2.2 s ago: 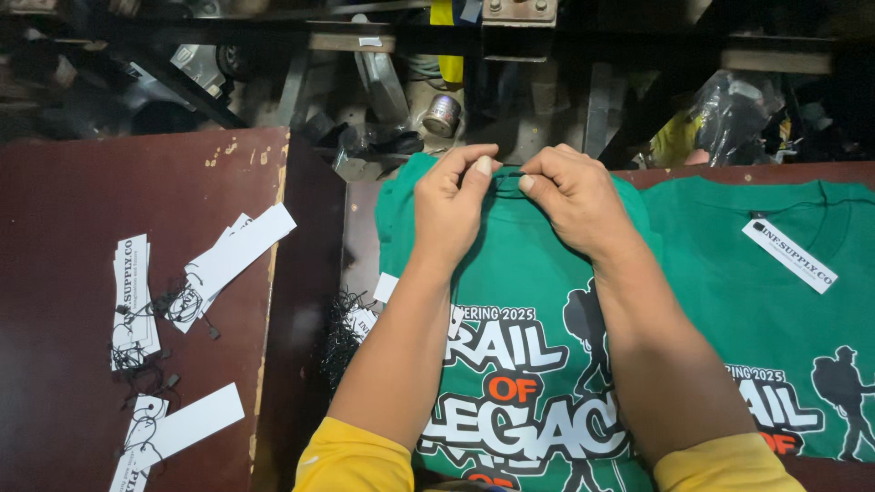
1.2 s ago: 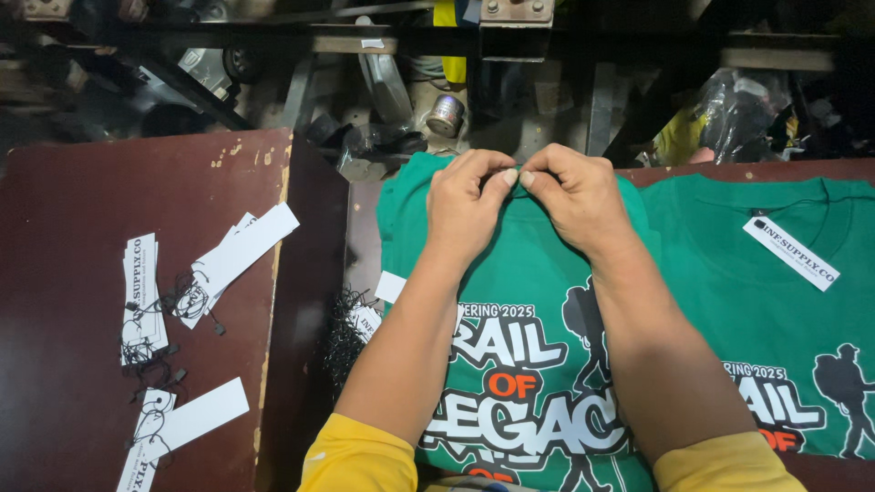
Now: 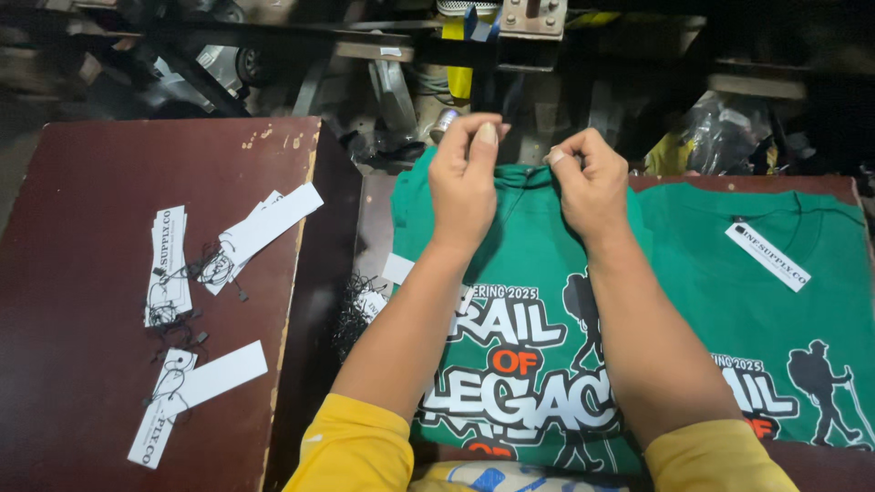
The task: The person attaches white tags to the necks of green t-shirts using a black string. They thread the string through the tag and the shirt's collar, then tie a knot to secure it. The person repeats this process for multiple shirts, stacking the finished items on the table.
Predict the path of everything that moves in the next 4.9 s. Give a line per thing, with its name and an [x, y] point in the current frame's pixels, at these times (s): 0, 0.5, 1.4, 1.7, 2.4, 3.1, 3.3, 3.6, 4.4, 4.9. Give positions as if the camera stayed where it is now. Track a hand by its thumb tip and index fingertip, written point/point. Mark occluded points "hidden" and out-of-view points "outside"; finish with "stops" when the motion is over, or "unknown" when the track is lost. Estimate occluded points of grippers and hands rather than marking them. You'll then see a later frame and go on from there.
green printed t-shirt: [520, 307] [519, 312] [515, 313] [511, 302] [511, 293] [510, 311] [514, 309] [515, 322] [530, 304] [571, 304]
white tag with black string: [399, 269] [407, 250] [526, 225] [531, 226] [533, 227] [530, 224] [530, 221] [531, 231] [525, 214] [535, 214]
left hand: [486, 129]/[498, 121] [484, 137]/[495, 129] [580, 427]/[566, 355] [573, 415]/[565, 352] [571, 414]/[566, 350] [575, 466]/[572, 378] [569, 418]/[582, 388] [598, 397]/[596, 378] [520, 404]/[544, 371] [522, 398]/[566, 380]
right hand: [559, 154]/[557, 159] [615, 143]/[613, 148] [547, 157]/[540, 140] [536, 172]/[548, 175] [540, 146]/[525, 130] [585, 199]/[580, 168] [636, 230]/[633, 204] [695, 255]/[688, 233] [606, 226]/[626, 174] [624, 207]/[643, 150]

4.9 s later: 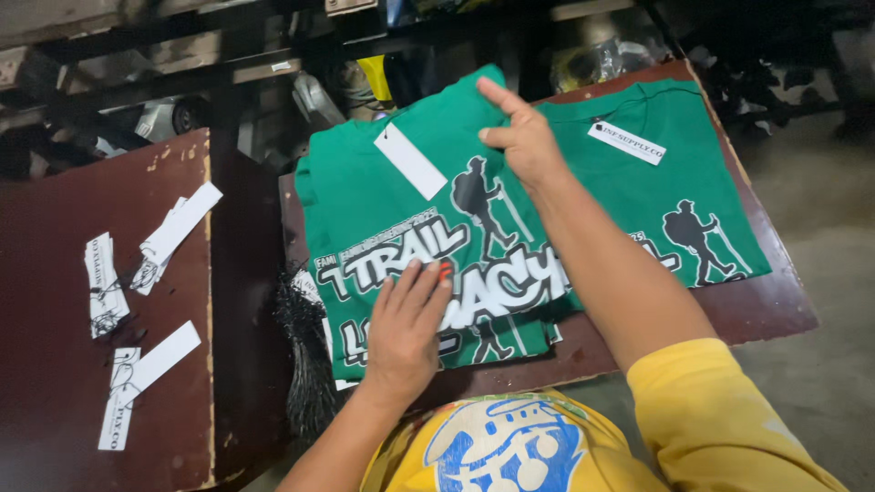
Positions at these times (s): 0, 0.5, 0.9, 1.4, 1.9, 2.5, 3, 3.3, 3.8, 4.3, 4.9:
green printed t-shirt: [437, 219] [629, 191] [634, 203] [627, 199] [607, 199] stops
white tag with black string: [410, 161] [602, 143] [602, 162] [611, 168] stops
white tag with black string: [182, 223] [182, 223] [182, 223] [182, 223] [182, 223] [182, 223] [182, 223] [183, 220] [133, 205] [136, 175] [420, 214]
left hand: [425, 311]/[449, 282] [632, 290]/[651, 251] [631, 300]/[649, 260] [546, 251]/[516, 198] [397, 217]/[364, 179] [321, 257]/[267, 233] [182, 238]/[143, 218] [170, 245]/[183, 244] [129, 239]/[106, 222] [84, 231]/[101, 234] [389, 224]/[389, 211]
right hand: [483, 135]/[483, 82] [689, 126]/[697, 69] [684, 146]/[684, 98] [635, 173]/[647, 135] [461, 168]/[454, 132] [344, 218]/[323, 188] [219, 232]/[188, 211] [207, 220]/[182, 208] [152, 191]/[143, 192] [160, 161]/[171, 170] [439, 210]/[438, 205]

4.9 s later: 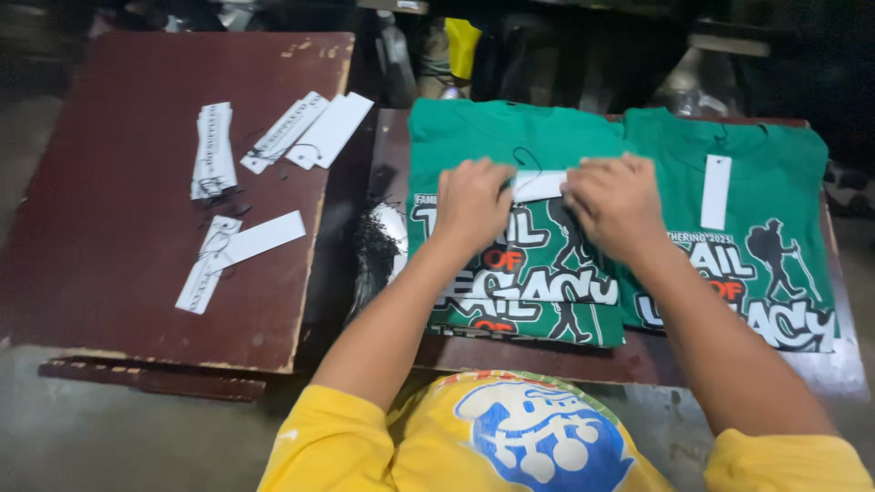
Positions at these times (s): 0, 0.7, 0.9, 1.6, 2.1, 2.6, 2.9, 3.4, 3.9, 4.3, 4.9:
white tag with black string: [544, 184] [531, 195] [536, 191] [521, 192] [517, 193] [548, 194] [543, 203] [539, 192] stops
left hand: [508, 185]/[511, 173] [489, 139]/[494, 133] [502, 146]/[510, 125] [519, 135]/[524, 143] [508, 133]/[514, 135] [497, 108]/[493, 114] [489, 101]/[486, 111] [508, 106]/[502, 109] stops
right hand: [567, 185]/[567, 181] [532, 161]/[545, 156] [535, 135]/[537, 142] [522, 141]/[529, 149] [507, 155]/[517, 157] [517, 108]/[517, 105] [514, 117]/[521, 118] [519, 89]/[517, 94] [515, 96]/[510, 97] stops

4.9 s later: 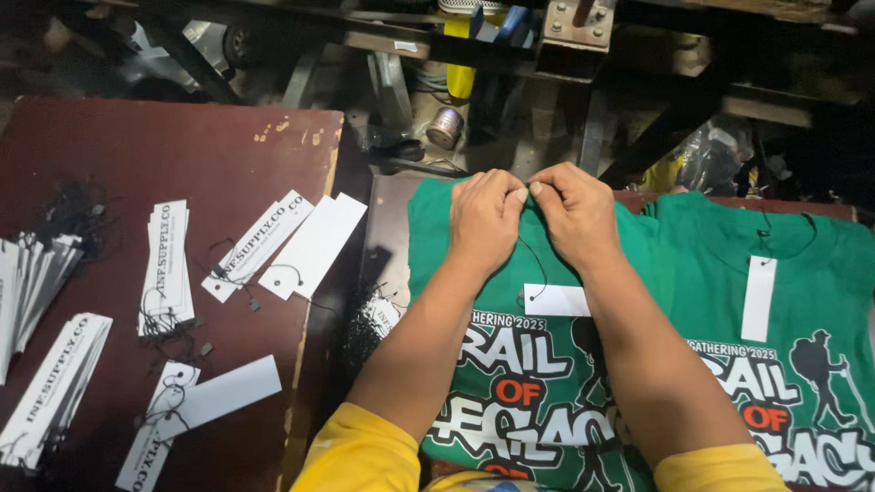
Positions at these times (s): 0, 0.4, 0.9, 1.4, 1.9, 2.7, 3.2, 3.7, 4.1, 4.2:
left hand: [524, 190]/[516, 195] [523, 188]/[516, 193] [519, 186]/[514, 193] [519, 184]/[516, 191] [516, 185]/[512, 192] [507, 177]/[510, 183] [511, 176]/[509, 185] stops
right hand: [534, 181]/[529, 185] [535, 181]/[530, 184] [532, 186]/[531, 184] [533, 189]/[532, 182] [552, 176]/[544, 171] [540, 185]/[537, 187] stops

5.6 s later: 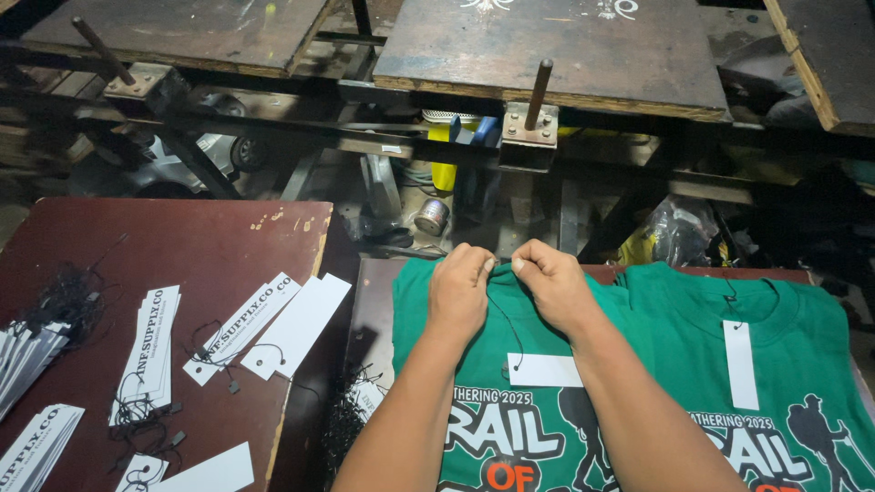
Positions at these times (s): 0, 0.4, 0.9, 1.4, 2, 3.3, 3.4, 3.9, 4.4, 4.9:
left hand: [491, 259]/[492, 265] [493, 259]/[494, 267] [495, 260]/[495, 268] [493, 259]/[493, 269] [499, 261]/[496, 266] [499, 267]/[502, 266] [497, 266]/[502, 265] [491, 268]/[498, 251] [490, 265]/[492, 246] [492, 266]/[491, 266]

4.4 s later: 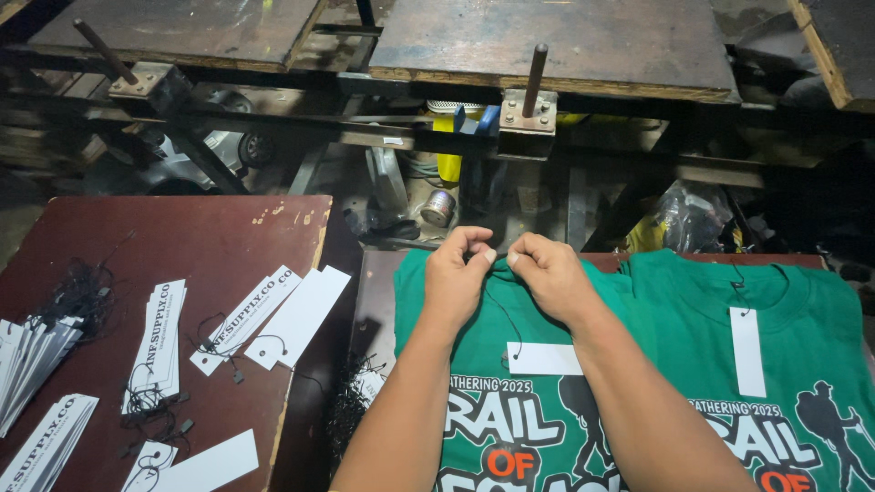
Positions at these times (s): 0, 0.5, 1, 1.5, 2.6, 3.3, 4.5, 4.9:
white tag with black string: [545, 358] [545, 358] [545, 357] [545, 359] [545, 358] [546, 357] [563, 356] [596, 340]
left hand: [489, 255]/[491, 236] [491, 256]/[490, 256] [495, 258]/[496, 257] [495, 257]/[498, 255] [495, 256]/[497, 255] [485, 251]/[488, 252] [492, 246]/[498, 238] [540, 275]/[542, 255]
right hand: [510, 255]/[512, 266] [513, 256]/[513, 264] [511, 255]/[513, 263] [510, 255]/[512, 264] [513, 258]/[513, 247] [514, 261]/[519, 249] [541, 234]/[540, 231] [570, 244]/[570, 240]

